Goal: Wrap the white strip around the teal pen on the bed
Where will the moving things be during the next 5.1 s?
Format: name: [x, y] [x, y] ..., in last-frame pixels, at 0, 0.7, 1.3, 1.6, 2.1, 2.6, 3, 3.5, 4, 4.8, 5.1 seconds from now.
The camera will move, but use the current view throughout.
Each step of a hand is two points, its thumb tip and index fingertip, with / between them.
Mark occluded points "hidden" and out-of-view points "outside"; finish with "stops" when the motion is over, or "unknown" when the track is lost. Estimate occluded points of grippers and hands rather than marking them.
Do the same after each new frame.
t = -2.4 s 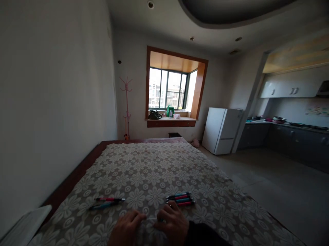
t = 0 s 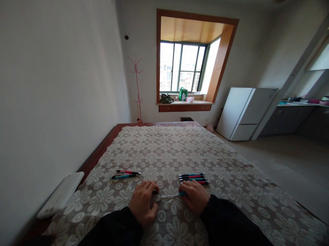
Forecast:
teal pen barrel: [183, 193] [179, 194] [178, 194] [176, 196] [174, 203] [174, 205] [174, 207] [172, 211] [170, 209] [172, 204] [171, 201]
thin white pen refill: [170, 196] [167, 196] [167, 196] [166, 196] [166, 197] [166, 197] [165, 197] [163, 198] [163, 198] [166, 197] [166, 196]
left hand: [153, 206]/[159, 195] [151, 198]/[160, 195] [154, 203]/[162, 197] [154, 203]/[160, 194] [156, 202]/[161, 196] [157, 200]/[161, 197] [158, 199]/[161, 199] [158, 200]/[161, 199] [159, 200]/[162, 199] [152, 205]/[160, 194] [153, 204]/[160, 194]
right hand: [184, 196]/[180, 195] [178, 196]/[175, 195] [179, 197]/[175, 195] [176, 201]/[172, 198] [172, 205]/[170, 203] [175, 208]/[171, 206] [175, 211]/[169, 207] [173, 213]/[165, 211] [172, 212]/[162, 206] [172, 208]/[170, 203] [173, 204]/[171, 203]

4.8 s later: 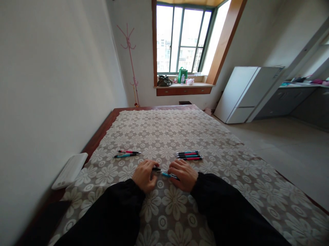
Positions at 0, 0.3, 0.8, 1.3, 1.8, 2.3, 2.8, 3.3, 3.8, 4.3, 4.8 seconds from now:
thin white pen refill: [164, 171] [164, 170] [168, 170] [169, 170] [170, 169] [171, 170] [171, 170] [171, 170] [171, 170] [171, 170] [168, 172]
left hand: [152, 177]/[159, 168] [153, 176]/[159, 169] [152, 176]/[159, 168] [155, 170]/[160, 168] [153, 169]/[159, 168] [157, 176]/[159, 173] [159, 174]/[159, 174] stops
right hand: [170, 178]/[168, 175] [170, 176]/[169, 175] [178, 166]/[175, 167] [177, 170]/[176, 170] [180, 166]/[179, 167] [183, 166]/[181, 168] [183, 166]/[181, 168] [182, 167]/[180, 168] [183, 167]/[181, 168] [183, 167]/[181, 168] [178, 169]/[177, 171]

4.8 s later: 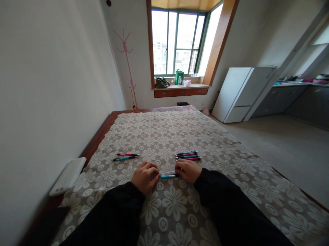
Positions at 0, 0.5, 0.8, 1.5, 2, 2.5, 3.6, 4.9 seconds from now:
thin white pen refill: [168, 173] [168, 170] [169, 170] [168, 170] [168, 171] [168, 171] [164, 166] [161, 167]
black pen grip section: hidden [153, 170] [154, 171] [160, 171] [160, 172] [159, 173] [156, 167] [153, 167]
left hand: [158, 175]/[159, 175] [152, 171]/[157, 167] [153, 172]/[157, 170] [157, 172]/[162, 171] [158, 174]/[163, 172] [158, 174]/[163, 168] [154, 168]/[159, 166] [150, 170]/[155, 167]
right hand: [177, 170]/[176, 171] [178, 167]/[176, 169] [180, 167]/[179, 169] [174, 169]/[174, 171] [172, 169]/[172, 172] [172, 169]/[171, 172] [170, 175]/[168, 171] [168, 177]/[164, 176]

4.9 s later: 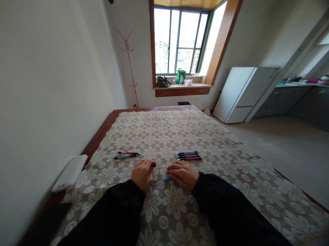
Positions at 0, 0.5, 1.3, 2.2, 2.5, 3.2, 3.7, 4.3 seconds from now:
teal pen barrel: [169, 178] [169, 178] [170, 178] [169, 178] [170, 179] [170, 178] [180, 169] [170, 172]
right hand: [169, 176]/[165, 175] [171, 175]/[167, 174] [171, 173]/[168, 174] [172, 173]/[168, 174] [172, 173]/[168, 174] [174, 172]/[173, 170] [183, 170]/[183, 170] [174, 173]/[173, 172]

